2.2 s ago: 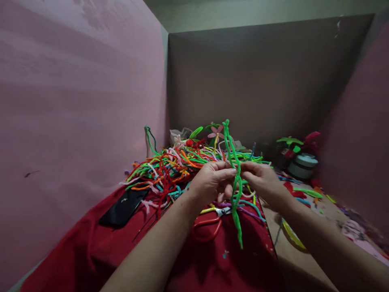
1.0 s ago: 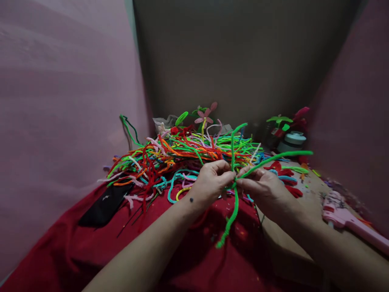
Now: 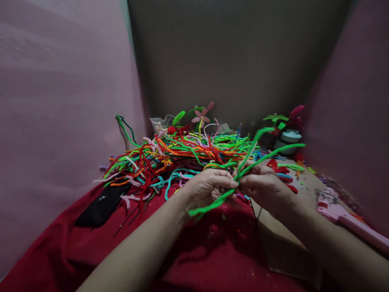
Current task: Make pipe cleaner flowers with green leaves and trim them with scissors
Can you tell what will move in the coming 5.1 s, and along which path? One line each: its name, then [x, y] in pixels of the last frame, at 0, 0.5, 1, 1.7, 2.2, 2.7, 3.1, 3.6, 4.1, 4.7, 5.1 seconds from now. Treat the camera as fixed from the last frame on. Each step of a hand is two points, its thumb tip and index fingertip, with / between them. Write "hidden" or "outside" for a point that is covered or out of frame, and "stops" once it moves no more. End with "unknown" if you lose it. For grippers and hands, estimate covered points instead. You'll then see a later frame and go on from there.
green pipe cleaner bundle: [237, 179] [241, 175] [236, 176] [239, 165] [238, 169] [239, 169] [233, 178] [239, 170] [252, 164] [264, 170] [264, 173]
left hand: [238, 186]/[236, 185] [234, 177]/[232, 181] [227, 178]/[232, 176] [226, 170]/[229, 166] [232, 174]/[234, 176] [231, 173]/[234, 173] [232, 180]/[229, 189] [237, 174]/[236, 176] [249, 170]/[243, 173] [263, 170]/[260, 167] [264, 180]/[260, 187]
right hand: [242, 182]/[242, 172] [247, 175]/[244, 171] [231, 182]/[235, 180] [239, 170]/[243, 174] [241, 174]/[241, 174] [238, 174]/[243, 179] [235, 182]/[237, 184] [238, 176]/[238, 180] [252, 168]/[253, 167] [269, 171]/[268, 182] [262, 185]/[271, 192]

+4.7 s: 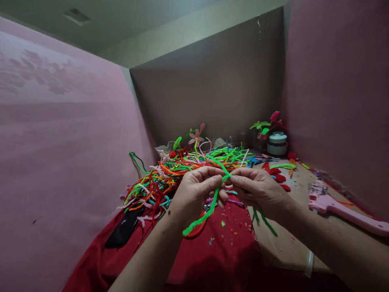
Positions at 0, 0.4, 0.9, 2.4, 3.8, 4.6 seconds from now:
green pipe cleaner bundle: [227, 177] [230, 179] [226, 186] [227, 195] [225, 191] [227, 194]
left hand: [223, 177]/[225, 175] [229, 184]/[229, 189] [229, 182]/[224, 185] [227, 194]/[228, 193] [222, 203]/[223, 198] [228, 193]/[228, 193]
right hand: [231, 177]/[234, 185] [231, 188]/[239, 192] [235, 192]/[231, 198] [231, 196]/[235, 199] [230, 196]/[224, 198] [228, 202]/[229, 209]

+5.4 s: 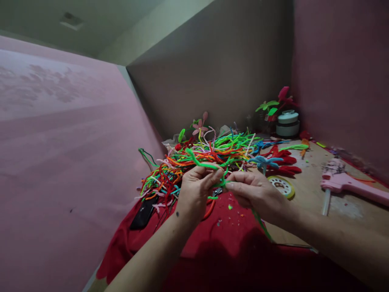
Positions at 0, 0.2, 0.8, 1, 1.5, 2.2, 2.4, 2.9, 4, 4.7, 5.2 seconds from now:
green pipe cleaner bundle: [223, 182] [225, 178] [216, 182] [208, 178] [214, 182] [219, 182] [220, 180] [224, 168] [226, 172] [230, 171] [233, 167]
left hand: [223, 171]/[220, 172] [226, 178]/[225, 179] [208, 172]/[207, 176] [196, 167]/[195, 172] [209, 174]/[199, 180] [214, 175]/[211, 182] [223, 176]/[214, 181] [226, 169]/[219, 176] [224, 177]/[226, 180] [224, 173]/[225, 175] [182, 153]/[180, 144]
right hand: [226, 184]/[233, 194] [227, 180]/[235, 191] [224, 194]/[220, 206] [222, 199]/[221, 209] [227, 193]/[226, 203] [219, 194]/[220, 202] [223, 198]/[224, 202] [224, 180]/[231, 183] [226, 175]/[233, 183] [230, 173]/[237, 179] [233, 168]/[242, 172]

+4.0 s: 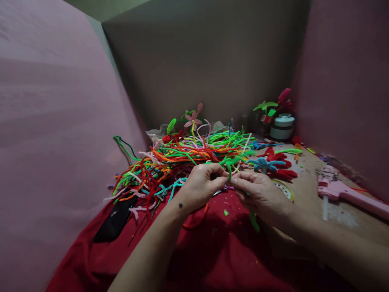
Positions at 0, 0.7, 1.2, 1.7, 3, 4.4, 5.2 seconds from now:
green pipe cleaner bundle: [230, 174] [235, 174] [241, 170] [234, 179] [234, 177] [246, 212] [249, 209]
left hand: [227, 180]/[229, 184] [229, 176]/[228, 177] [178, 146]/[175, 135] [234, 185]/[239, 179] [231, 194]/[245, 190] [256, 228]/[244, 251] [255, 217]/[250, 216]
right hand: [231, 178]/[237, 188] [235, 176]/[244, 184] [241, 171]/[250, 176] [238, 180]/[246, 185] [240, 187]/[248, 190] [251, 211]/[252, 219] [256, 205]/[259, 210]

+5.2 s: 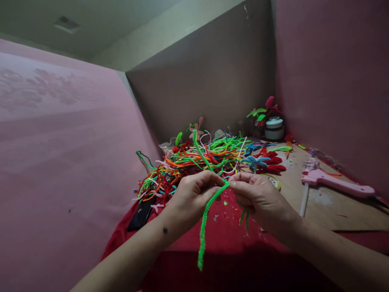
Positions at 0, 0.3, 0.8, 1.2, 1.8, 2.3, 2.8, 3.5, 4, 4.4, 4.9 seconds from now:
green pipe cleaner bundle: [225, 185] [226, 185] [224, 187] [225, 187] [225, 187] [217, 185] [219, 172] [221, 185] [221, 188] [223, 186] [226, 190]
left hand: [225, 187]/[225, 190] [224, 186]/[228, 186] [225, 186]/[221, 194] [229, 187]/[222, 196] [225, 182]/[219, 191] [210, 181]/[203, 185] [213, 167]/[207, 171] [214, 176]/[211, 181] [214, 171]/[216, 174] [214, 169]/[214, 172] [217, 168]/[217, 173]
right hand: [228, 183]/[233, 187] [229, 185]/[236, 190] [226, 189]/[229, 193] [227, 193]/[230, 198] [229, 192]/[228, 197] [226, 197]/[235, 207] [238, 192]/[236, 196] [220, 172]/[223, 179] [215, 177]/[221, 188] [216, 177]/[222, 185] [216, 178]/[219, 186]

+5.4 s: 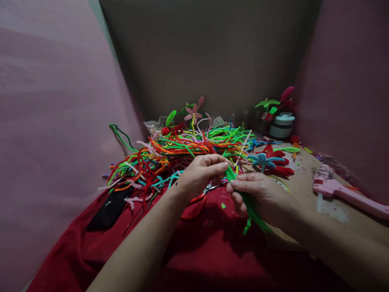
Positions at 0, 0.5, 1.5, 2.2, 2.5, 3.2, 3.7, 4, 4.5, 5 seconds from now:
green pipe cleaner bundle: [246, 197] [251, 202] [251, 206] [251, 200] [232, 186] [232, 177] stops
left hand: [230, 164]/[230, 168] [234, 172]/[226, 174] [231, 180]/[232, 177] [237, 173]/[233, 179] [226, 164]/[216, 174] [237, 170]/[228, 182] [234, 165]/[225, 175] [233, 166]/[226, 178] [234, 168]/[230, 175] [233, 164]/[225, 178]
right hand: [231, 184]/[230, 191] [232, 190]/[231, 199] [238, 197]/[240, 209] [233, 185]/[233, 195] [227, 190]/[230, 200] [234, 181]/[233, 193] [233, 181]/[231, 195] [237, 176]/[232, 189] [233, 183]/[235, 195] [232, 185]/[233, 194]

